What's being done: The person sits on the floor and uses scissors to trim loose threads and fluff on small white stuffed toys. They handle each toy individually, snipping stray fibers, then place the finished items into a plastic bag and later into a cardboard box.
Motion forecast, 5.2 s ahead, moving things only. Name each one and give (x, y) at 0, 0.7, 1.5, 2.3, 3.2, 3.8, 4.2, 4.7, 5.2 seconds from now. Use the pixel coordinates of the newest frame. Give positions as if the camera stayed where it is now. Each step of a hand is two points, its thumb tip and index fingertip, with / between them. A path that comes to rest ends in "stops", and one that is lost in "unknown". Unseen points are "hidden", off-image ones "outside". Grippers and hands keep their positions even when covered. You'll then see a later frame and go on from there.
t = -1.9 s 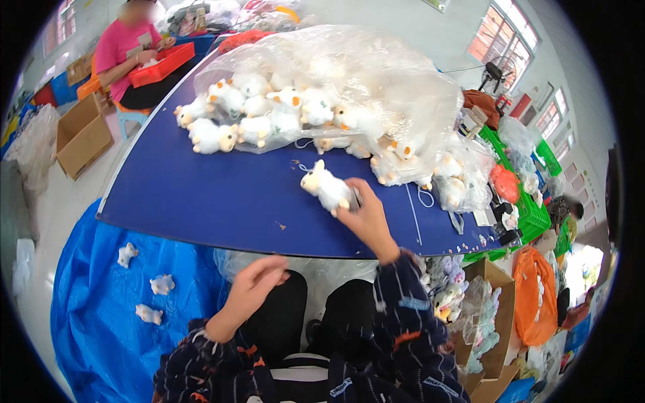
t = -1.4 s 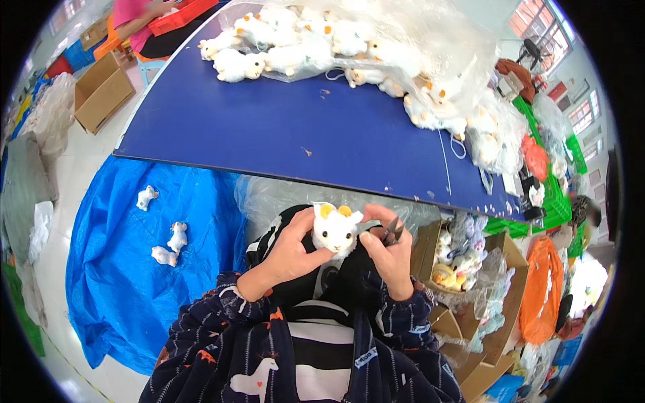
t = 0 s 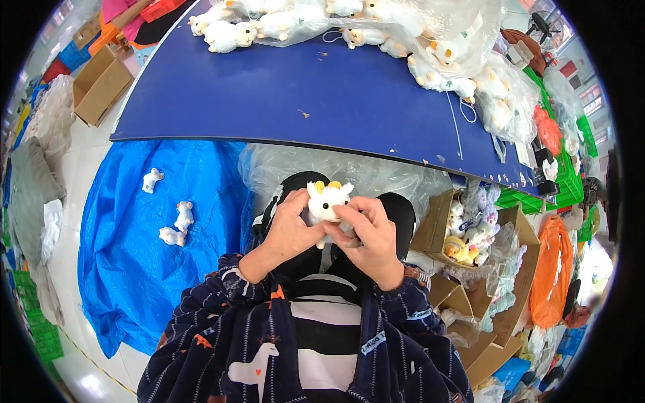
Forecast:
white plush lamb toy: (326, 207) (328, 219) (282, 222) (184, 192) stops
white plush lamb toy: (426, 74) (426, 74) (426, 74) (422, 77) (343, 211) (346, 220) (331, 218) (325, 214) (323, 210)
small dark thread snips: (350, 231) (365, 226) (356, 210) hidden (392, 199) (394, 209) (380, 217) (374, 220) (367, 229)
left hand: (331, 223)/(323, 195) (332, 218)/(330, 204) (268, 211)/(283, 188) (289, 204)/(295, 188) (340, 237)/(339, 199) (332, 249)/(343, 211) (327, 232)/(327, 204) (321, 228)/(322, 202) (317, 220)/(313, 199)
right hand: (334, 225)/(339, 210) (345, 215)/(349, 211) (330, 212)/(325, 213) (429, 99)/(436, 95) (372, 197)/(359, 189) (369, 203)/(367, 196) (352, 217)/(351, 208) (341, 222)/(346, 217) (340, 220)/(349, 215)

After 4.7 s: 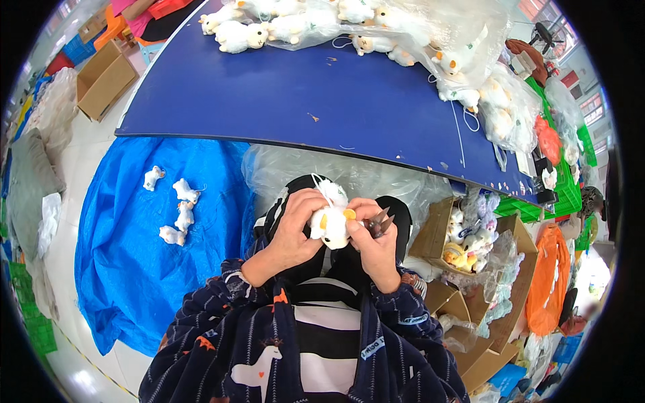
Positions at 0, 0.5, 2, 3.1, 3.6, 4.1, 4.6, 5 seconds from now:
white plush lamb toy: (332, 218) (329, 212) (333, 237) (335, 224) (317, 209) (298, 210) (305, 200) (202, 181)
small dark thread snips: (379, 224) (372, 233) (374, 220) (360, 231) (365, 226) (352, 237) hidden hidden
left hand: (326, 231)/(328, 205) (322, 223)/(320, 202) (319, 217)/(325, 214) (327, 223)/(330, 204) (297, 198)/(319, 193) (302, 223)/(305, 188) (309, 216)/(306, 191) (188, 188)/(201, 169)
right hand: (347, 225)/(352, 220) (346, 224)/(355, 219) (356, 216)/(349, 214) (335, 227)/(351, 205) (346, 228)/(336, 222) (328, 239)/(343, 204) (327, 234)/(332, 225) (399, 162)/(398, 154)

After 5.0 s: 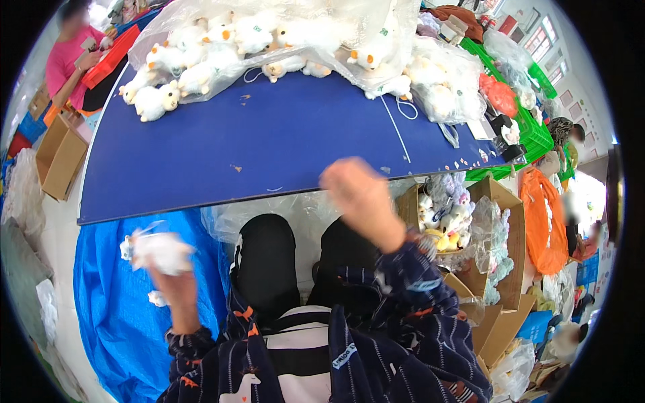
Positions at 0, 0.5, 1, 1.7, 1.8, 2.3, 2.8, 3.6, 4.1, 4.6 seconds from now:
white plush lamb toy: (161, 252) (121, 226) stops
white plush lamb toy: (390, 88) (395, 85) (303, 261) (283, 264) (284, 264) (291, 260) (287, 254) (295, 259) (296, 267) (277, 248)
small dark thread snips: hidden hidden (348, 242) (305, 283) (306, 280) (303, 284) (298, 262) (323, 256) (321, 253) (309, 285)
left hand: (152, 260)/(160, 239) (194, 247)/(199, 236) (281, 253)/(297, 230) (290, 273)/(277, 242) (294, 278)/(276, 241) (298, 281)/(278, 238) (291, 274)/(268, 235) (292, 278)/(282, 241) (297, 278)/(284, 251) (270, 256)/(260, 237)
right hand: (335, 184)/(331, 177) (407, 96)/(411, 95) (327, 236)/(327, 232) (295, 278)/(287, 265) (298, 273)/(288, 259) (298, 279)/(288, 273) (302, 269)/(298, 247) (303, 272)/(308, 242) (300, 260)/(301, 252) (293, 280)/(296, 271)

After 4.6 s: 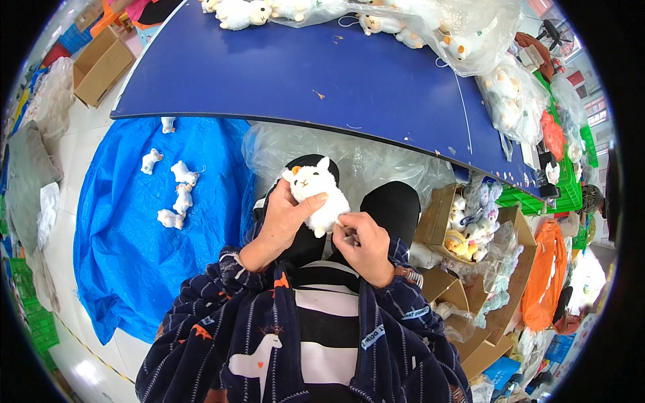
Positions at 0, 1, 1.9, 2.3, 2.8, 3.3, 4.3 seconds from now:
white plush lamb toy: (317, 194) (312, 188) (140, 194) (103, 192) stops
white plush lamb toy: (380, 23) (380, 23) (383, 27) (375, 33) (326, 173) (329, 210) (323, 203)
small dark thread snips: (351, 237) (364, 226) (385, 39) (385, 69) (383, 121) (375, 191) (380, 203)
left hand: (322, 195)/(313, 174) (313, 194)/(315, 173) (186, 174)/(235, 152) (249, 175)/(286, 165) (332, 197)/(327, 161) (330, 229)/(331, 200) (319, 221)/(319, 192)
right hand: (335, 227)/(343, 218) (341, 222)/(351, 203) (383, 47)/(389, 30) (380, 39)/(377, 18) (318, 200)/(346, 160) (352, 187)/(346, 191) (349, 204)/(349, 200)

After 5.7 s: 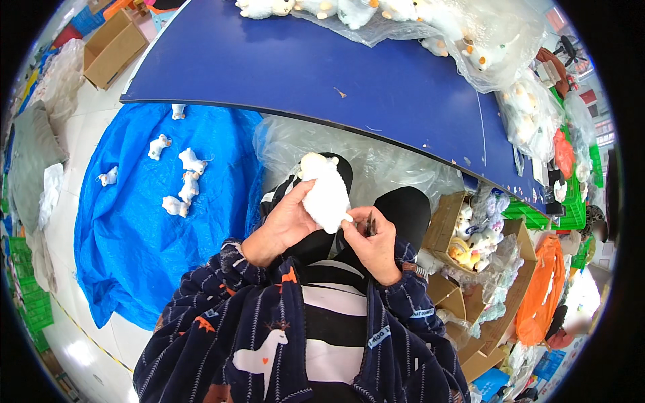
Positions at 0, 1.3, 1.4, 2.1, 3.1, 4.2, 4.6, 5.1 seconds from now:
white plush lamb toy: (324, 191) (327, 188) (327, 188) (325, 180) (327, 180) (304, 181) (216, 181) (219, 177)
small dark thread snips: (368, 225) (353, 219) (353, 218) (330, 203) (323, 208) (345, 217) (425, 201) (416, 201)
left hand: (311, 180)/(329, 177) (320, 200)/(319, 195) (320, 200)/(318, 196) (314, 199)/(314, 201) (309, 199)/(314, 201) (310, 198)/(313, 173) (162, 192)/(155, 165) outside
right hand: (343, 224)/(347, 218) (331, 221)/(337, 219) (331, 221)/(338, 219) (330, 213)/(340, 189) (325, 219)/(331, 200) (324, 216)/(333, 193) (396, 196)/(398, 177) (403, 198)/(391, 188)

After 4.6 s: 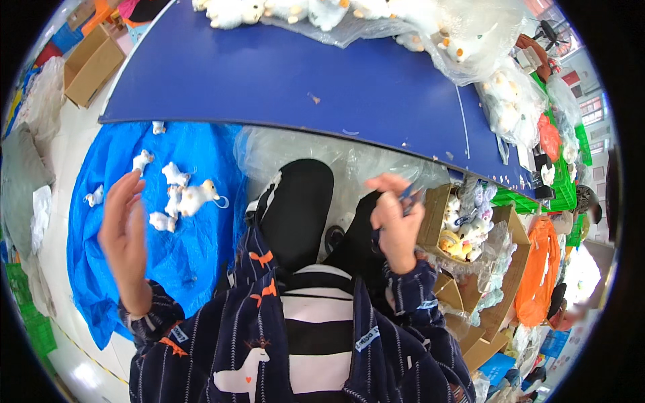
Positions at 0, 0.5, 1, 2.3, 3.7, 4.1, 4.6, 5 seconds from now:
white plush lamb toy: (197, 197) (197, 174) stops
small dark thread snips: (408, 199) (399, 200) (396, 208) (383, 221) (384, 215) (382, 215) (390, 213) (450, 147)
left hand: (145, 213)/(136, 187) outside outside outside outside outside unknown
right hand: (379, 197)/(379, 177) (385, 198)/(372, 189) (388, 194)/(378, 190) (392, 194)/(379, 192) (389, 195)/(376, 193) (387, 194)/(374, 193) (394, 190)/(381, 189) (428, 128)/(423, 123)

